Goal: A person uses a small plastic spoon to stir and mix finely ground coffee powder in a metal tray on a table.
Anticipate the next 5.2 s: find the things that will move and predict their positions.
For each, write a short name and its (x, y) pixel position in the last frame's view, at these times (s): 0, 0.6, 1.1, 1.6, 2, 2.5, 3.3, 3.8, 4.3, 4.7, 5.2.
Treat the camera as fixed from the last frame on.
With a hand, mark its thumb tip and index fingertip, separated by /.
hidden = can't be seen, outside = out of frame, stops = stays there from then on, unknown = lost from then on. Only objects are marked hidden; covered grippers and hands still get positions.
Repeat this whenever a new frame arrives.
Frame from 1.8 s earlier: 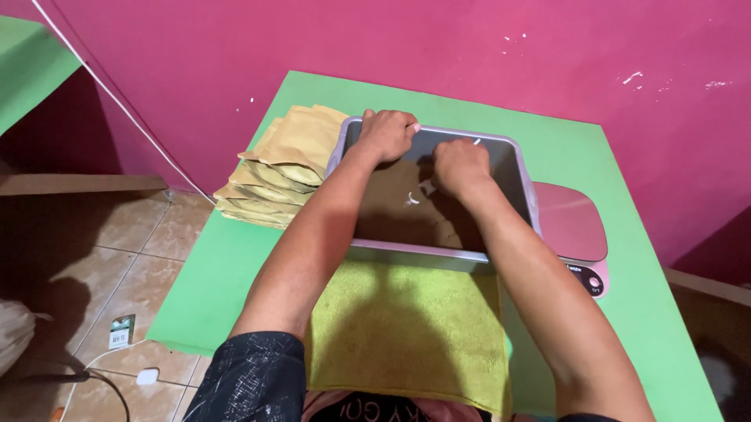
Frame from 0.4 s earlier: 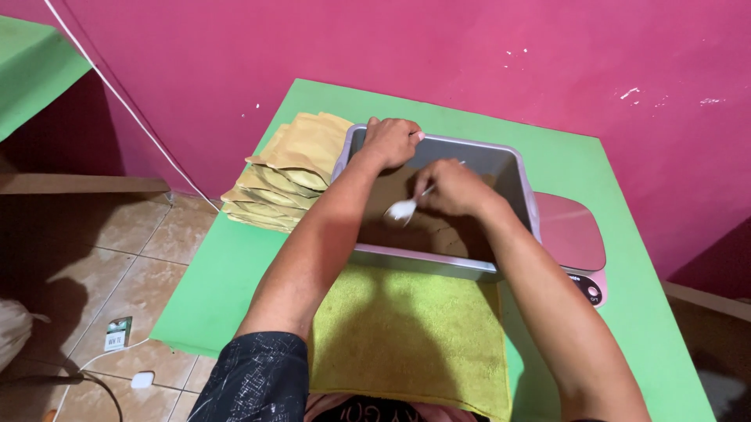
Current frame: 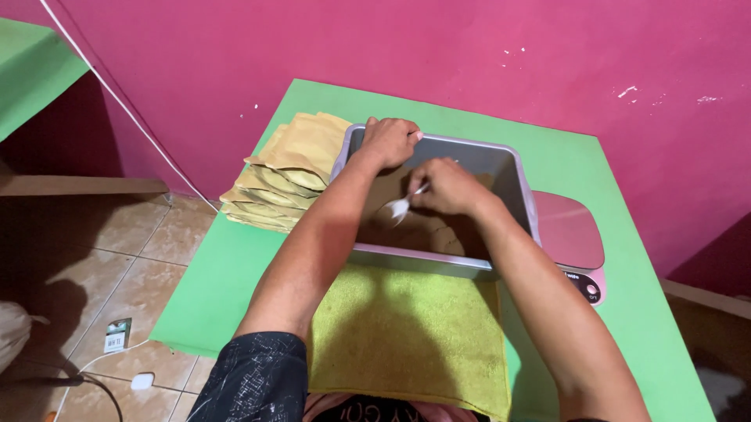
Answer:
small white plastic spoon: (411, 197) (432, 195) (422, 190) (400, 198) (421, 190) (385, 215) (390, 209) (387, 222) (409, 201) (411, 205) (429, 193)
right hand: (413, 201)/(414, 197) (431, 184)/(435, 184) (420, 191)/(424, 188) (401, 202)/(400, 199) (420, 190)/(421, 192) (386, 216)/(388, 213) (393, 212)/(396, 207) (388, 220)/(389, 218) (407, 202)/(411, 200) (410, 205)/(409, 204) (432, 191)/(433, 189)

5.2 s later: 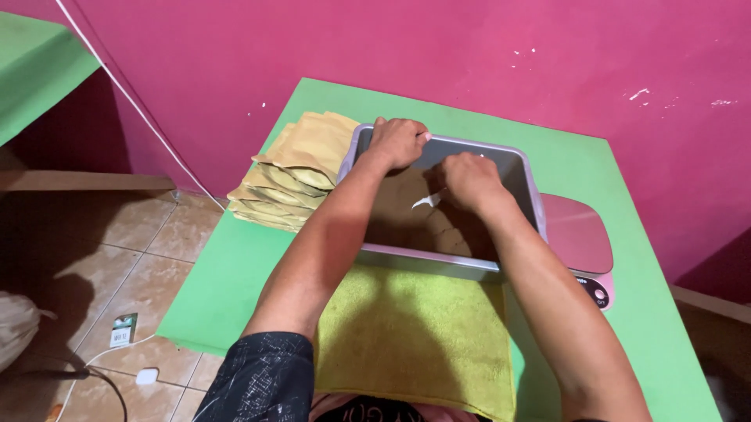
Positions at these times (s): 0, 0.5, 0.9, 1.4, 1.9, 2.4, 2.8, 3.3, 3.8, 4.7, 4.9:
small white plastic spoon: (438, 196) (441, 197) (468, 202) (507, 185) (495, 173) (487, 175) (455, 182) (481, 182) (440, 203) (478, 177) (485, 175)
right hand: (440, 194)/(441, 191) (443, 200)/(443, 197) (469, 202)/(470, 200) (519, 171)/(519, 170) (508, 157)/(508, 161) (503, 155)/(504, 163) (475, 173)/(471, 178) (504, 176)/(500, 179) (453, 193)/(454, 196) (495, 174)/(493, 174) (501, 173)/(498, 172)

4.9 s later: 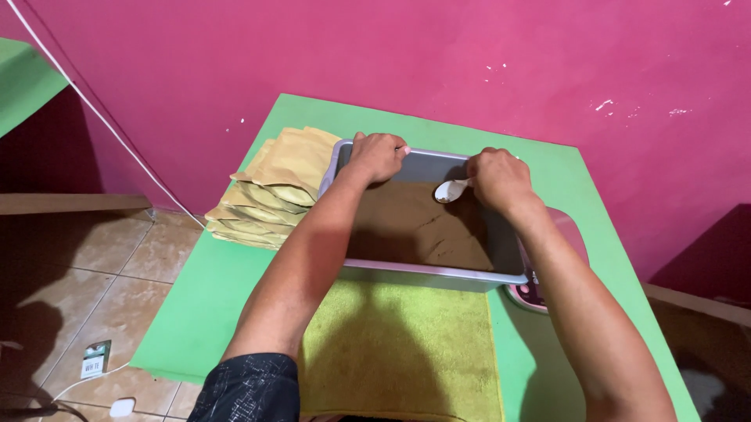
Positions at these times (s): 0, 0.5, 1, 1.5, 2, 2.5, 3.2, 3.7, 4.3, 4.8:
small white plastic spoon: (461, 185) (440, 197) (426, 203) (426, 198) (426, 197) (426, 195) (433, 190) (434, 185) (438, 190) (434, 185)
left hand: (405, 149)/(405, 155) (407, 150)/(406, 155) (415, 171)/(407, 150) (406, 197)/(406, 144) (404, 201)/(405, 144) (403, 201)/(404, 145) (403, 202)/(405, 147) (408, 200)/(405, 147) (410, 199)/(404, 148) (408, 191)/(404, 147)
right hand: (476, 183)/(473, 181) (449, 190)/(448, 194) (430, 201)/(429, 201) (431, 198)/(433, 196) (429, 197)/(432, 195) (431, 197)/(433, 194) (437, 195)/(438, 190) (443, 191)/(443, 187) (450, 190)/(446, 188) (453, 190)/(445, 190)

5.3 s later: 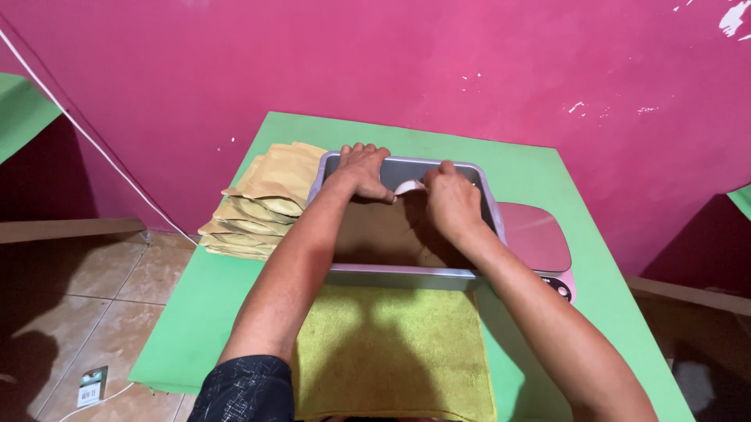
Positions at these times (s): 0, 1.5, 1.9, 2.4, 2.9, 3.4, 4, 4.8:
small white plastic spoon: (418, 185) (430, 202) (431, 199) (433, 192) (431, 198) (440, 202) stops
left hand: (394, 199)/(388, 157) (401, 207)/(389, 158) (400, 210)/(389, 158) (401, 211)/(390, 157) (403, 208)/(389, 158) (409, 204)/(390, 157) (421, 206)/(428, 131) (425, 196)/(435, 126)
right hand: (439, 193)/(431, 191) (448, 206)/(446, 204) (450, 207)/(447, 206) (450, 203)/(448, 201) (449, 208)/(446, 205) (458, 209)/(455, 207) (463, 201)/(460, 198) (458, 199)/(456, 196)

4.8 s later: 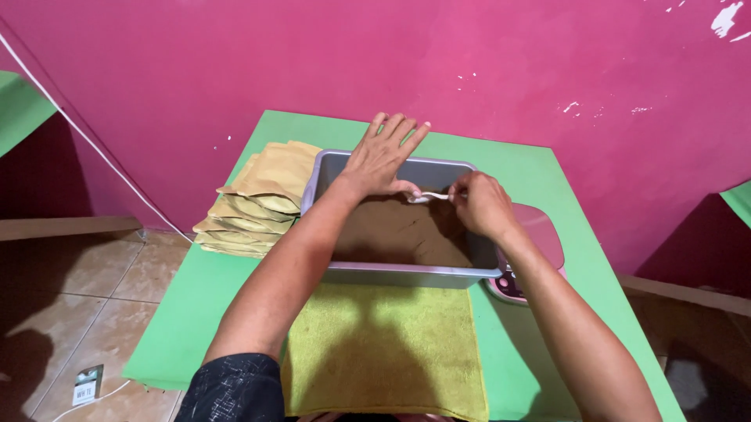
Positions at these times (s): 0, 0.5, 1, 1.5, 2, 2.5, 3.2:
small white plastic spoon: (434, 196) (437, 199) (427, 202) (421, 202) (417, 208) (419, 207) (409, 218)
left hand: (419, 195)/(428, 125) (421, 194)/(401, 114) (355, 251)/(333, 159) (282, 298)/(268, 275) (287, 320)/(275, 276) (284, 349)/(299, 319) (276, 326)/(293, 334)
right hand: (452, 198)/(449, 195) (456, 203)/(452, 199) (445, 206)/(443, 203) (438, 204)/(436, 202) (435, 210)/(433, 208) (436, 210)/(433, 208) (428, 209)/(420, 214)

